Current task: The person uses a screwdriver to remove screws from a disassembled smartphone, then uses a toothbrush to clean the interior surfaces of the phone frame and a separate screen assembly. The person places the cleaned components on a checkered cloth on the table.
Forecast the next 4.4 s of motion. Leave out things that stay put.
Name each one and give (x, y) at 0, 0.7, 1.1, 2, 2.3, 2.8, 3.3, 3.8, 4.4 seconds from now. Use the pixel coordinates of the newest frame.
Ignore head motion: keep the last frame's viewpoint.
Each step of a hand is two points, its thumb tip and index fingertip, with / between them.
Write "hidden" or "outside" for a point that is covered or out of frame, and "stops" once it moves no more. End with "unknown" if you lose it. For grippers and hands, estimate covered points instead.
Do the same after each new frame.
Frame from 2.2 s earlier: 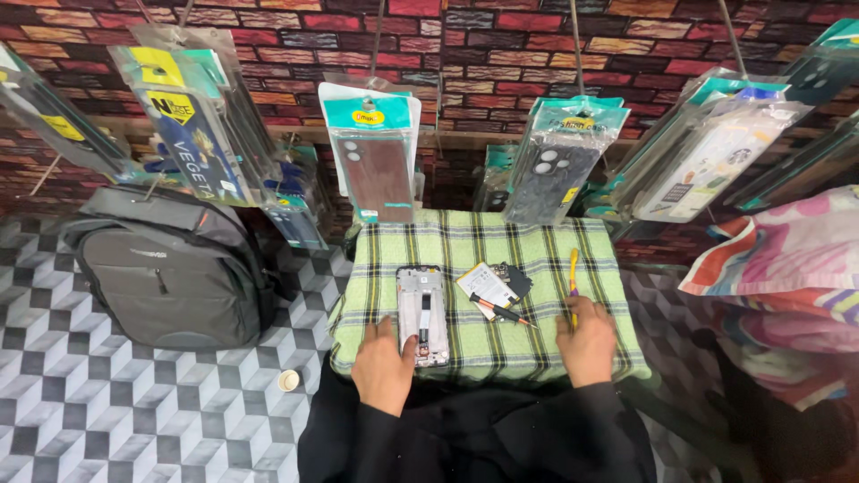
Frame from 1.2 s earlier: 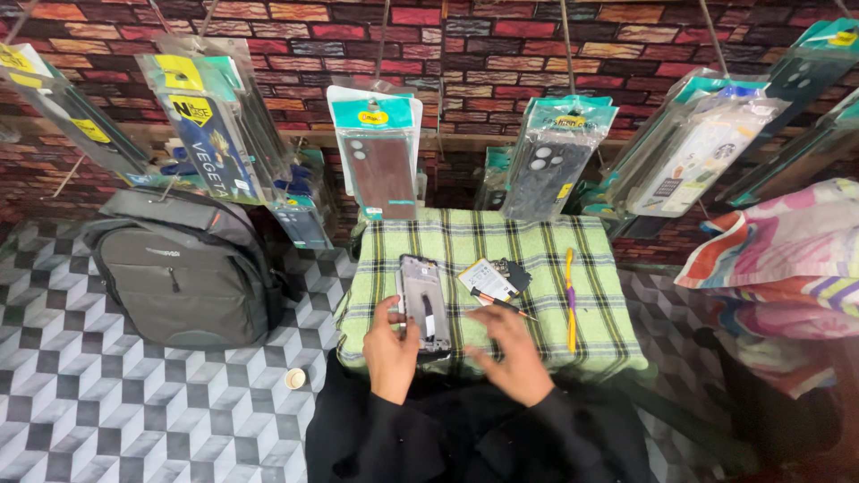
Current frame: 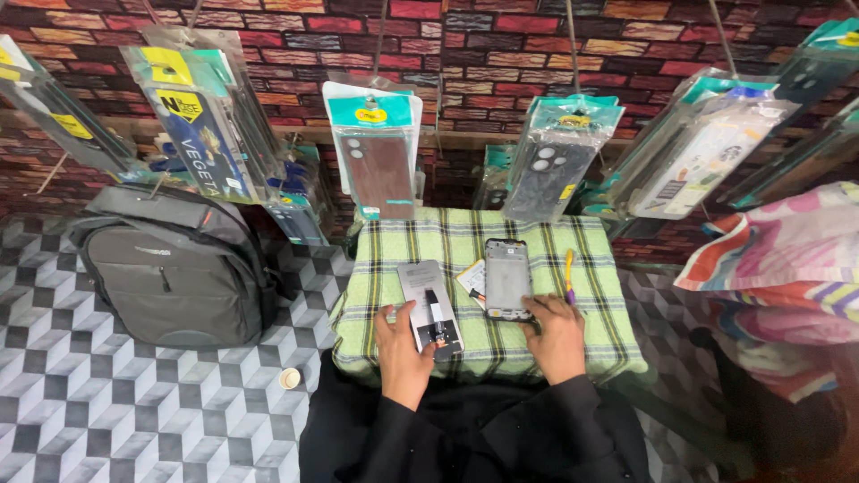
yellow and purple toothbrush: (569, 293) (570, 298) (545, 311) (551, 308) (498, 347) (486, 366) (488, 351) (497, 341) (535, 307)
phone screen assembly with flex cable: (429, 307) (435, 285) (442, 287) (480, 322) (473, 315) (473, 317) (470, 316) (471, 318) (469, 327)
left hand: (434, 344)/(411, 299) (438, 320)/(423, 290) (434, 320)/(428, 294) (465, 357)/(464, 308) (453, 371)/(451, 305) (451, 371)/(454, 306) (452, 370)/(454, 309) (452, 369)/(455, 317) (443, 372)/(456, 320)
right hand: (525, 325)/(526, 295) (577, 319)/(588, 286) (554, 327)/(534, 304) (550, 323)/(552, 305) (510, 357)/(502, 336) (500, 372)/(488, 352) (500, 360)/(490, 340) (505, 349)/(499, 330) (535, 320)/(536, 301)

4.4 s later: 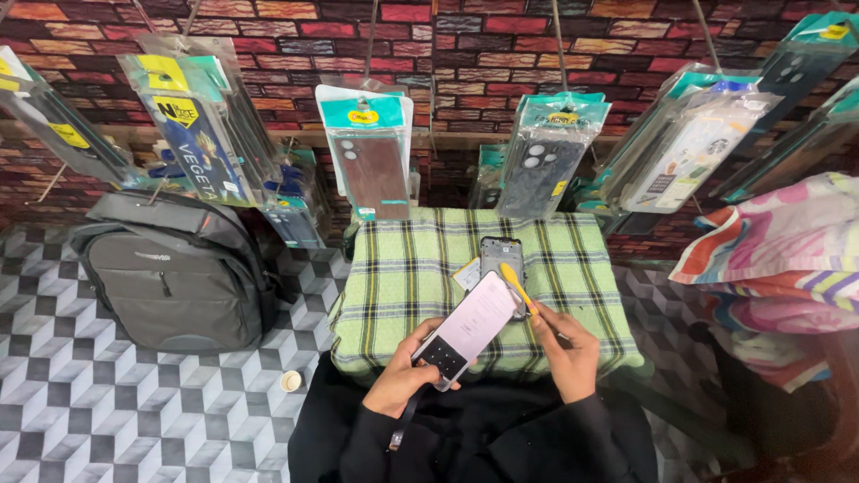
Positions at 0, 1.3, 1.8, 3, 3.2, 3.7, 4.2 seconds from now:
yellow and purple toothbrush: (532, 309) (482, 362) (484, 359) (548, 315) (546, 309) (556, 303) (546, 300)
phone screen assembly with flex cable: (466, 330) (436, 307) (430, 304) (478, 327) (494, 322) (502, 312) (494, 306)
left hand: (441, 375)/(453, 323) (415, 364)/(421, 305) (409, 362)/(413, 302) (453, 371)/(461, 318) (466, 349)/(459, 306) (599, 471)/(638, 467) outside
right hand: (532, 321)/(533, 302) (496, 369)/(484, 350) (499, 366)/(489, 348) (521, 319)/(518, 318) (519, 311)/(525, 326) (529, 309)/(529, 311) (519, 303)/(517, 307)

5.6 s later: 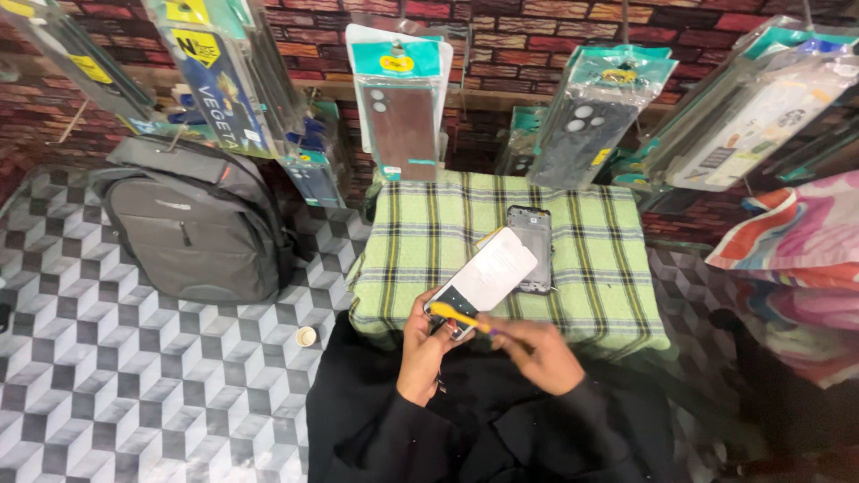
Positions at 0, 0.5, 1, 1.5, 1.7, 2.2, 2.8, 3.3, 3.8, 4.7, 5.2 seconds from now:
yellow and purple toothbrush: (481, 327) (491, 315) (516, 296) (523, 295) (500, 321) (531, 293) (510, 310) (535, 292) (488, 344) (483, 330) (483, 326)
phone screen assembly with flex cable: (481, 283) (485, 282) (480, 280) (475, 281) (475, 281) (451, 262) (455, 265) (460, 267) (459, 273) (390, 274) (394, 275)
left hand: (454, 323)/(447, 290) (454, 321)/(452, 289) (453, 320)/(450, 286) (445, 317)/(441, 286) (443, 318)/(438, 287) (423, 307)/(420, 280) (422, 309)/(417, 280) (428, 310)/(422, 279) (431, 313)/(427, 281) (402, 304)/(399, 278) (411, 301)/(400, 275)
right hand: (507, 339)/(490, 316) (511, 333)/(494, 307) (526, 320)/(515, 296) (529, 311)/(521, 289) (515, 331)/(500, 310) (534, 307)/(530, 290) (521, 319)/(512, 308) (538, 303)/(533, 294) (503, 351)/(493, 341) (498, 338)/(489, 327) (501, 334)/(493, 322)

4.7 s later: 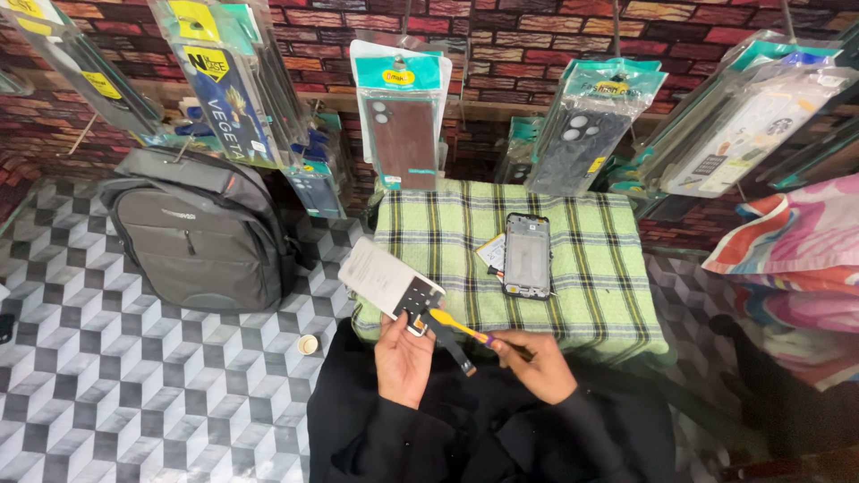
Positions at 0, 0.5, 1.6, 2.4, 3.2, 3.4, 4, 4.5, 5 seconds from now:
yellow and purple toothbrush: (483, 338) (483, 334) (506, 316) (513, 297) (466, 358) (481, 344) (487, 342) (517, 303) (470, 336)
phone screen assembly with flex cable: (391, 283) (394, 284) (399, 284) (464, 290) (381, 311) (374, 310) (383, 317) (444, 303) (446, 299)
left hand: (403, 313)/(400, 287) (411, 310)/(401, 284) (415, 314)/(404, 287) (474, 344)/(457, 295) (343, 320)/(401, 280) (332, 319)/(400, 277) (355, 314)/(402, 297) (435, 306)/(427, 284) (420, 315)/(423, 278)
right hand: (498, 346)/(490, 335) (501, 342)/(493, 330) (513, 328)/(508, 319) (501, 312)/(497, 322) (481, 360)/(465, 343) (497, 353)/(482, 337) (498, 339)/(484, 332) (518, 317)/(512, 307) (490, 348)/(475, 328)

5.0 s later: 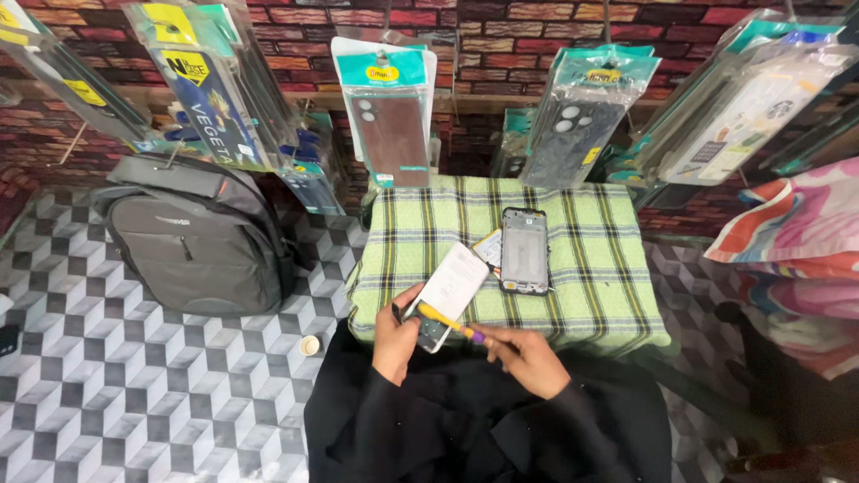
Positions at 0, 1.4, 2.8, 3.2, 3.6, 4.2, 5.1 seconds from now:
yellow and purple toothbrush: (471, 333) (470, 334) (492, 330) (475, 354) (472, 364) (508, 333) (497, 332)
left hand: (420, 313)/(423, 276) (404, 320)/(382, 284) (405, 310)/(385, 277) (406, 313)/(386, 280) (407, 312)/(388, 280) (405, 307)/(386, 277) (406, 305)/(383, 274)
right hand: (492, 344)/(476, 324) (488, 352)/(474, 328) (506, 352)/(498, 333) (494, 374)/(487, 356) (496, 385)/(487, 373) (516, 361)/(511, 335) (509, 350)/(509, 323)

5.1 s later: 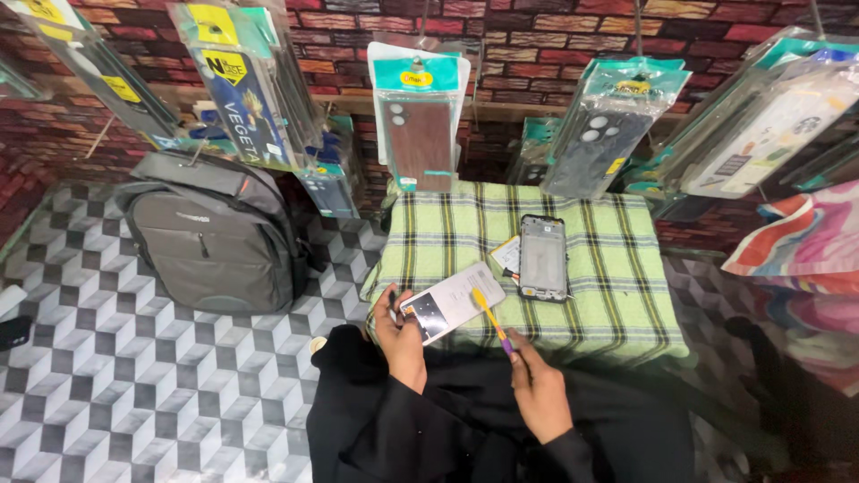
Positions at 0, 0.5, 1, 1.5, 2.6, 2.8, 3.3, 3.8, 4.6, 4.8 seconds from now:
yellow and purple toothbrush: (503, 338) (537, 283) (513, 285) (468, 357) (479, 403) (505, 385) (497, 386) (476, 397) (479, 394) (496, 384)
phone frame: (542, 258) (540, 257) (530, 259) (468, 303) (428, 292) (429, 293) (430, 292) (426, 292) (418, 291) (418, 292)
phone screen assembly with flex cable: (451, 303) (441, 285) (461, 266) stops
left hand: (414, 308)/(393, 276) (427, 293)/(371, 266) (478, 328)/(480, 306) (435, 296)/(487, 284) (381, 296)/(441, 262) (382, 296)/(443, 262) (382, 295)/(442, 263) (378, 294)/(439, 263) (372, 294)/(432, 262) (373, 296)/(431, 263)
right hand: (515, 357)/(516, 329) (536, 304)/(544, 277) (518, 305)/(525, 288) (480, 372)/(483, 347) (502, 423)/(491, 408) (522, 417)/(514, 386) (515, 415)/(507, 388) (502, 420)/(490, 394) (504, 415)/(497, 387) (509, 407)/(506, 382)

